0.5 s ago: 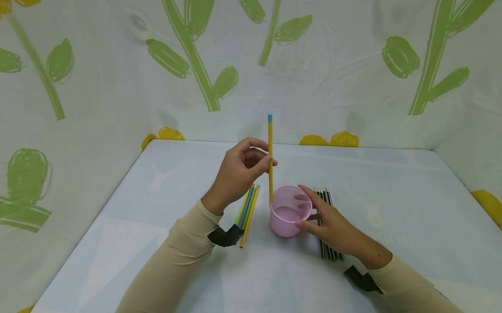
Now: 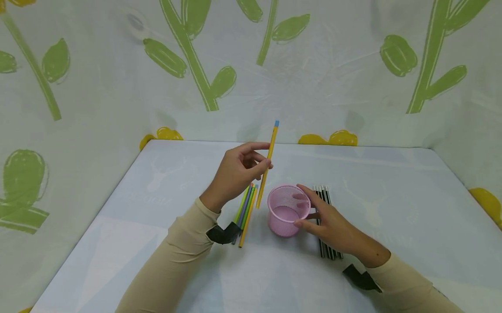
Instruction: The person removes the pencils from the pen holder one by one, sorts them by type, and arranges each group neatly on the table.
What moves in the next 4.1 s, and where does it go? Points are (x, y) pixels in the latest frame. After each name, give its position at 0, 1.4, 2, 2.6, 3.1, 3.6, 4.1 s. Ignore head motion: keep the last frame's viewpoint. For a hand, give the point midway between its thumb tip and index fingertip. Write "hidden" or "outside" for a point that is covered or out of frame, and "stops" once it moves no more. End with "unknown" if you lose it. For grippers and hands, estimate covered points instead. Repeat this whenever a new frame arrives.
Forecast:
yellow pencil with blue eraser: (267, 164) (246, 185) (241, 197) (239, 202) (237, 207) stops
left hand: (269, 155) (249, 174) (244, 181) (243, 186) (242, 189) stops

